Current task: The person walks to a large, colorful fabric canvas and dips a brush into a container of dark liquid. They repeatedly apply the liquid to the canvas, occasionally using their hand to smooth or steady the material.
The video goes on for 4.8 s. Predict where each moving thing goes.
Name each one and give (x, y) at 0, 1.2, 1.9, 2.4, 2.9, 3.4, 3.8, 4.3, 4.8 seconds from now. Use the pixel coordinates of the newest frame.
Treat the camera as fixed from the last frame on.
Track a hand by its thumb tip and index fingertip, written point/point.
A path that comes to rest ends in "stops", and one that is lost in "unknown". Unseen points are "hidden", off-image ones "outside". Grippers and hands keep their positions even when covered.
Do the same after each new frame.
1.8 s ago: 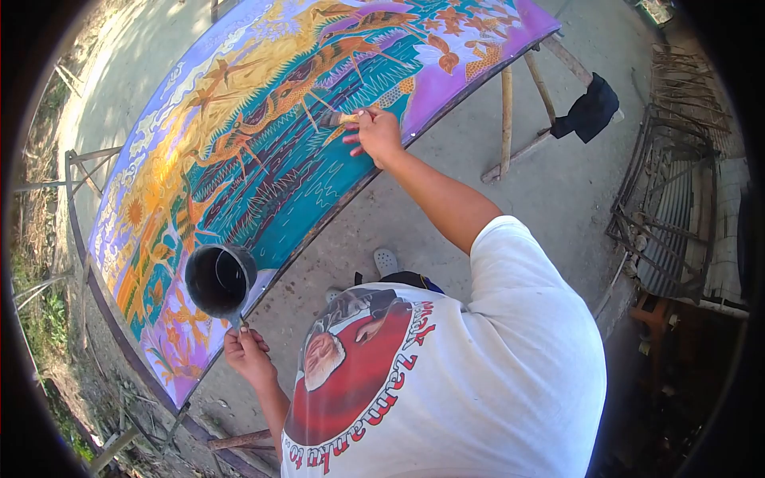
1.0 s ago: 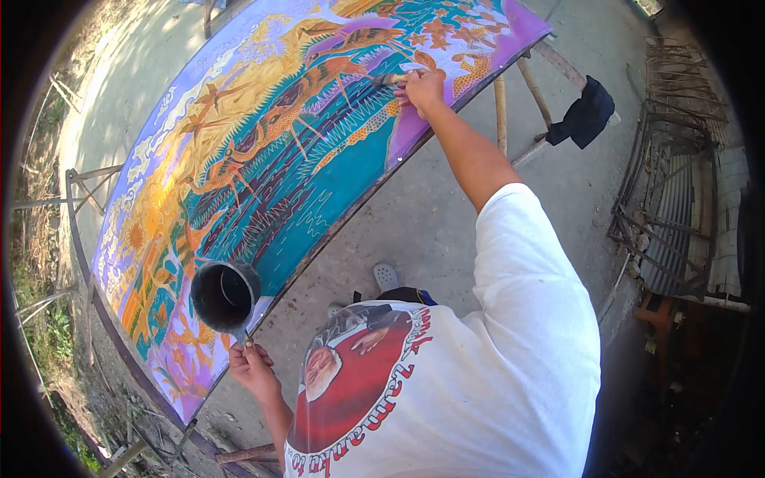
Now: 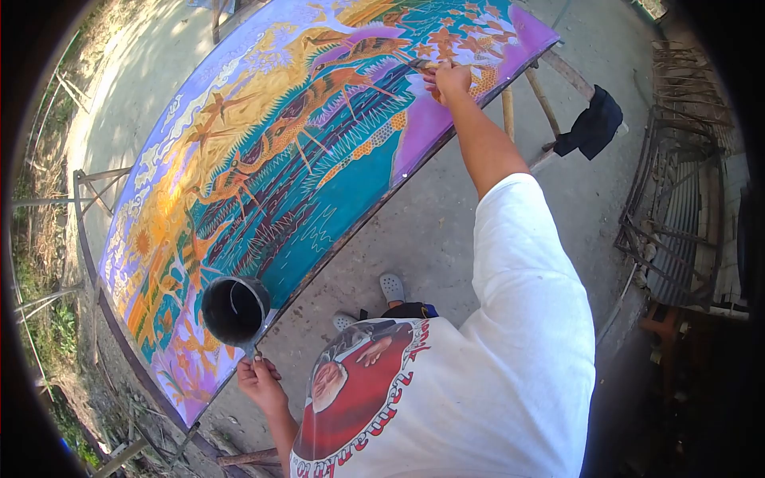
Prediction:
dark plastic dipper with handle: (235, 311) (239, 314) (235, 339) (236, 348) (222, 389) (208, 403) (200, 393) (190, 378) (190, 364)
wooden-handled paintbrush: (427, 66) (363, 144) (368, 107) (302, 170) (228, 254) (234, 240) (221, 250) (208, 255) (216, 238)
left hand: (256, 354)/(259, 360) (259, 359)/(263, 360) (259, 376)/(264, 378) (262, 385)/(265, 386) (248, 419)/(251, 418) (228, 432)/(230, 432) (218, 423)/(221, 422) (209, 408)/(211, 409) (205, 396)/(209, 398)
right hand: (444, 59)/(439, 58) (377, 133)/(369, 135) (376, 101)/(372, 103) (306, 162)/(304, 164) (228, 248)/(229, 246) (234, 234)/(236, 234) (221, 244)/(222, 244) (210, 250)/(210, 249) (218, 232)/(218, 232)

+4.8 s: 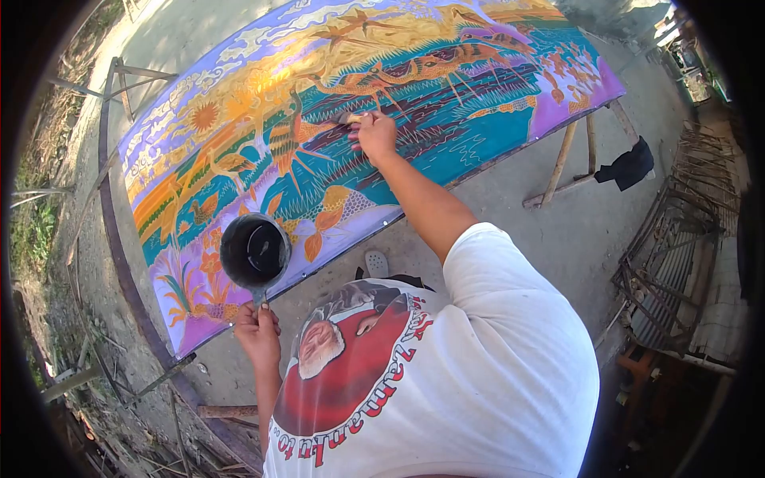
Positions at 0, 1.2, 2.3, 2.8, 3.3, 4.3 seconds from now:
dark plastic dipper with handle: (255, 252) (223, 280) (213, 294) (207, 289) (197, 289) (179, 290)
wooden-handled paintbrush: (354, 118) (280, 135) (261, 150) (196, 299) (218, 233) (279, 166)
left hand: (262, 303)/(265, 307) (236, 326)/(238, 327) (224, 339)/(227, 340) (215, 332)/(216, 335) unknown
right hand: (364, 112)/(357, 113) (286, 128)/(280, 132) (265, 142)/(264, 145) (198, 297)/(193, 291) (234, 218)/(227, 220) (286, 161)/(280, 162)

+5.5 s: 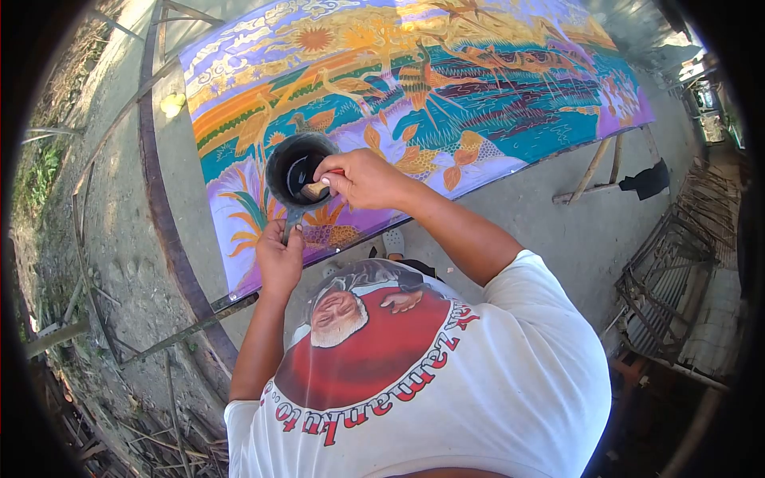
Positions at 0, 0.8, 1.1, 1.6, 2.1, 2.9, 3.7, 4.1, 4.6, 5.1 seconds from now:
dark plastic dipper with handle: (301, 171) (258, 196) (243, 211) (234, 220) (232, 218) (252, 188) (208, 236) (213, 230) (224, 213) (217, 218)
wooden-handled paintbrush: (318, 186) (344, 114) (333, 117) (312, 119) (332, 108) (262, 183) (305, 121) (268, 119) (230, 227) (289, 142)
left hand: (296, 226)/(295, 229) (263, 246)/(265, 251) (250, 261)/(252, 266) (239, 269)/(242, 273) (236, 267)/(240, 270) (253, 239)/(254, 244) (218, 282)/(220, 285) (218, 276)/(220, 279) (228, 261)/(229, 262) (222, 267)/(224, 270)
right hand: (322, 181)/(317, 178) (357, 105)/(349, 107) (345, 110)/(337, 111) (321, 111)/(314, 113) (340, 103)/(333, 105) (273, 170)/(268, 175) (316, 114)/(309, 116) (280, 110)/(273, 113) (239, 222)/(237, 221) (304, 131)/(297, 132)

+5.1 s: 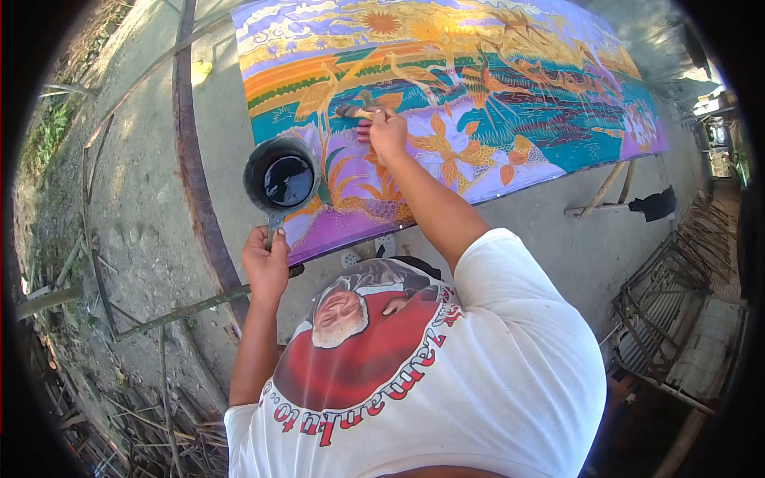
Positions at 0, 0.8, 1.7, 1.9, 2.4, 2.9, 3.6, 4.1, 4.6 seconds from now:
dark plastic dipper with handle: (282, 176) (291, 178) (266, 190) (266, 192) (263, 192) (260, 192) (262, 171) (222, 195) (214, 210)
wooden-handled paintbrush: (362, 114) (385, 112) (414, 119) (365, 131) (408, 116) (341, 127) (270, 186) (322, 113) (305, 114)
left hand: (280, 230)/(280, 234) (293, 232)/(294, 237) (261, 242)/(263, 246) (259, 243)/(260, 248) unknown
right hand: (380, 105)/(371, 105) (396, 110)/(387, 110) (423, 117)/(418, 116) (376, 129)/(368, 128) (421, 114)/(414, 111) (356, 122)/(348, 123) (272, 184)/(271, 182) (337, 105)/(329, 106) (315, 107)/(309, 107)

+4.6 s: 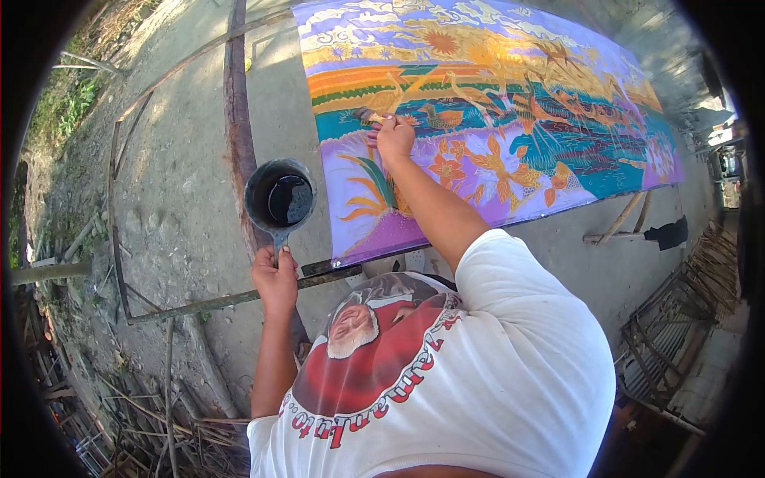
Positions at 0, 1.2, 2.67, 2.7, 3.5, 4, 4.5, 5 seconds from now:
dark plastic dipper with handle: (281, 197) (289, 176) (283, 193) (285, 193) (284, 194) (294, 191) (305, 186) (329, 172)
wooden-handled paintbrush: (377, 118) (358, 122) (398, 119) (396, 119) (389, 128) (445, 114) (452, 111) (434, 128)
left hand: (284, 245)/(285, 250) (291, 222)/(291, 227) (286, 237)/(287, 243) (286, 237)/(287, 243) (288, 240)/(289, 246) (295, 238)/(294, 244) (304, 233)/(302, 240) (322, 218)/(319, 227)
right hand: (388, 113)/(381, 112) (377, 115)/(363, 118) (408, 111)/(400, 115) (409, 111)/(400, 115) (402, 122)/(393, 124) (455, 109)/(445, 112) (461, 108)/(453, 110) (463, 118)/(445, 120)

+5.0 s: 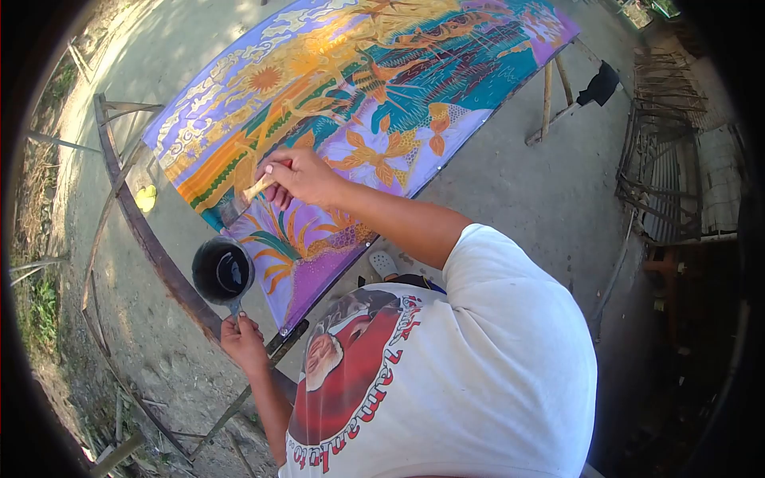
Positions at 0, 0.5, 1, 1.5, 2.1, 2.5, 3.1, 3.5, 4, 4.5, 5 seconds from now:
dark plastic dipper with handle: (224, 271) (223, 289) (293, 223) (336, 184) (360, 142) (374, 120) (378, 123) (379, 124) (381, 127) (397, 115) (417, 112)
wooden-handled paintbrush: (253, 191) (261, 182) (327, 236) (433, 106) (474, 68) (473, 69) (472, 66) (446, 70) (434, 74) (467, 30) (460, 102)
left hand: (242, 310)/(245, 317) (243, 332)/(249, 341) (297, 278)/(299, 285) (332, 237)/(331, 241) (371, 185)/(373, 191) (385, 160)/(385, 164) (391, 165)/(389, 167) unknown
right hand: (270, 163)/(260, 176) (269, 168)/(261, 176) (332, 246)/(324, 241) (459, 99)/(445, 100) (485, 64)/(479, 65) (480, 62)/(475, 65) (479, 59)/(475, 62) (456, 61)/(451, 64) (441, 66)/(436, 70) (483, 25)/(472, 27) (466, 102)/(460, 101)

